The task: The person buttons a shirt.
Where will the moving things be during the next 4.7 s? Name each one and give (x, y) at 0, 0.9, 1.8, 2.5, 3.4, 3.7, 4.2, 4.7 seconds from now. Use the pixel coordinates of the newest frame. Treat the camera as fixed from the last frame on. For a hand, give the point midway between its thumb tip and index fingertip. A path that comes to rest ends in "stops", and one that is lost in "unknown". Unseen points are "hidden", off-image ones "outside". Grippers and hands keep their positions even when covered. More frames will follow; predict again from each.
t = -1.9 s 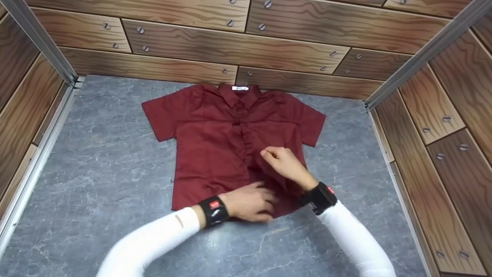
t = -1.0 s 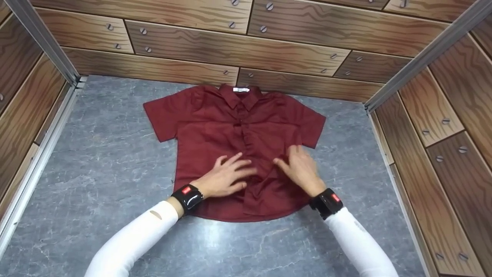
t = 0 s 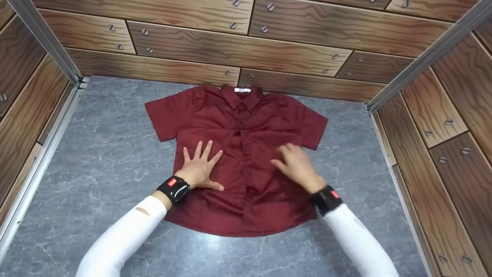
left hand: (231, 172) (244, 152) (247, 154) (246, 151) (244, 152) (244, 153) (245, 156) (246, 157)
right hand: (283, 160) (256, 151) (254, 155) (249, 152) (254, 149) (253, 155) (257, 159) (253, 156)

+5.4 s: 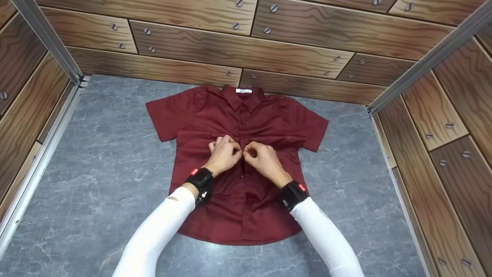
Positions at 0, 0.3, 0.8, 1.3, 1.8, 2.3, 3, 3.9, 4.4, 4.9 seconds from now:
left hand: (248, 156) (248, 155) (249, 156) (250, 154) (250, 154) (250, 154) (245, 168) (249, 180) (250, 178) (249, 175)
right hand: (253, 156) (252, 154) (252, 154) (256, 154) (255, 154) (253, 156) (262, 165) (258, 174) (252, 179) (252, 175)

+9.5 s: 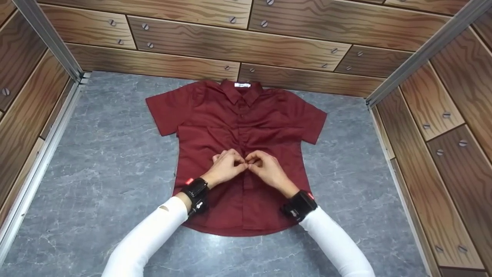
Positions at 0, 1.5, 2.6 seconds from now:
left hand: (254, 169) (245, 162) unknown
right hand: (255, 166) (263, 162) (278, 159)

